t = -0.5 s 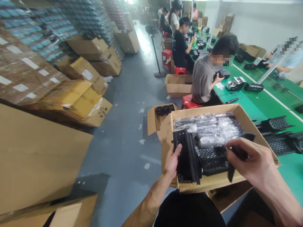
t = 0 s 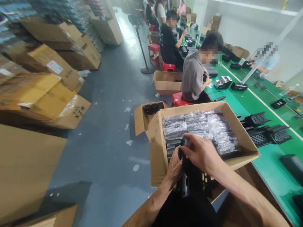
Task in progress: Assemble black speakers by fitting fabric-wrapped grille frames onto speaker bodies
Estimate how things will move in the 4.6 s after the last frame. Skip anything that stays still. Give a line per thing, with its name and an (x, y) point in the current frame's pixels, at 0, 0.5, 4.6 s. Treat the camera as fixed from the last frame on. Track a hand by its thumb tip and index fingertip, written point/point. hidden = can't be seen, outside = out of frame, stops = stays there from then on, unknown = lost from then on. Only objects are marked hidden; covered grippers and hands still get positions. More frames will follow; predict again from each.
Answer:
stack of black grille frames: (189, 173) (178, 173) (272, 202)
right hand: (184, 148)/(182, 138) (182, 168)/(190, 145) (274, 208)/(271, 206)

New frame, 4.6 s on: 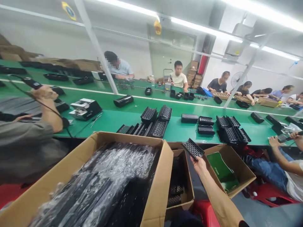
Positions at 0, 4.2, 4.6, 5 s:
stack of black grille frames: hidden (188, 139) (205, 140) (234, 123)
right hand: (196, 151)/(195, 151) (186, 142)/(184, 142) (207, 141)/(205, 138) (235, 124)/(236, 123)

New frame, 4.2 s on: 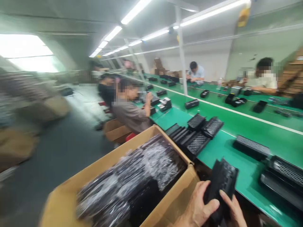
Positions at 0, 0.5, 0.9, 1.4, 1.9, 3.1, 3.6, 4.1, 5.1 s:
stack of black grille frames: (222, 188) (260, 224) outside outside outside outside hidden hidden hidden
black perforated grille frame: hidden hidden hidden hidden hidden hidden hidden (129, 196) (125, 203)
black perforated grille frame: hidden hidden hidden hidden hidden hidden hidden (133, 213) outside
left hand: (214, 205)/(208, 182) (223, 192)/(219, 185) (229, 173)/(223, 164) (229, 175)/(222, 164) (228, 176)/(222, 164) (228, 176)/(222, 165) (241, 179)/(233, 168) (135, 198)/(134, 197) (116, 207)/(117, 213)
right hand: (217, 190)/(216, 184) outside/(262, 215) outside outside outside outside unknown

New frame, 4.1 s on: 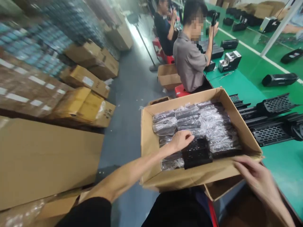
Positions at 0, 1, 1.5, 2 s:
black perforated grille frame: (195, 145) (189, 145) (173, 132) (167, 132)
black perforated grille frame: (197, 159) (188, 164) (188, 145) hidden
left hand: (201, 151)/(198, 148) (183, 144)/(182, 147) (166, 139)/(171, 127) (160, 132)/(165, 128)

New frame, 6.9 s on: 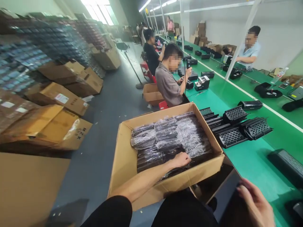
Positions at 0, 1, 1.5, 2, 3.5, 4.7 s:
crumpled clear plastic bags: (182, 165) (152, 148) (218, 152) hidden (237, 200) (196, 189)
clear plastic bag: hidden hidden (167, 165) (158, 163) hidden hidden
clear plastic bag: hidden hidden hidden hidden (190, 158) (164, 148)
left hand: (190, 161)/(185, 163) (134, 137)/(139, 150) (165, 170)/(165, 167) (154, 157)/(150, 166) (186, 153)/(185, 155) (153, 136)/(143, 145)
right hand: (234, 183)/(234, 177) (165, 151)/(165, 153) (219, 147)/(230, 134) unknown

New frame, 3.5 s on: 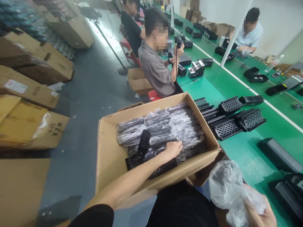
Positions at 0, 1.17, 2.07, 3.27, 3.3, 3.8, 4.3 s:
crumpled clear plastic bags: (232, 191) (193, 186) (197, 164) (202, 181) (201, 180) (196, 170) (205, 176)
clear plastic bag: (186, 152) (158, 150) (182, 137) hidden hidden hidden hidden
grille frame in bubble-wrap bag: hidden hidden hidden (148, 156) (151, 155) (184, 135) (168, 150)
left hand: (182, 147)/(180, 149) (142, 137)/(131, 148) (166, 144)/(169, 142) (113, 127)/(109, 137) (115, 127)/(110, 138) (174, 145)/(171, 140) (156, 145)/(161, 145)
right hand: (243, 194)/(246, 189) (177, 170)/(177, 148) (200, 139)/(200, 140) (195, 164)/(190, 164) (195, 165)/(192, 166) (192, 147)/(193, 144) (191, 154)/(189, 147)

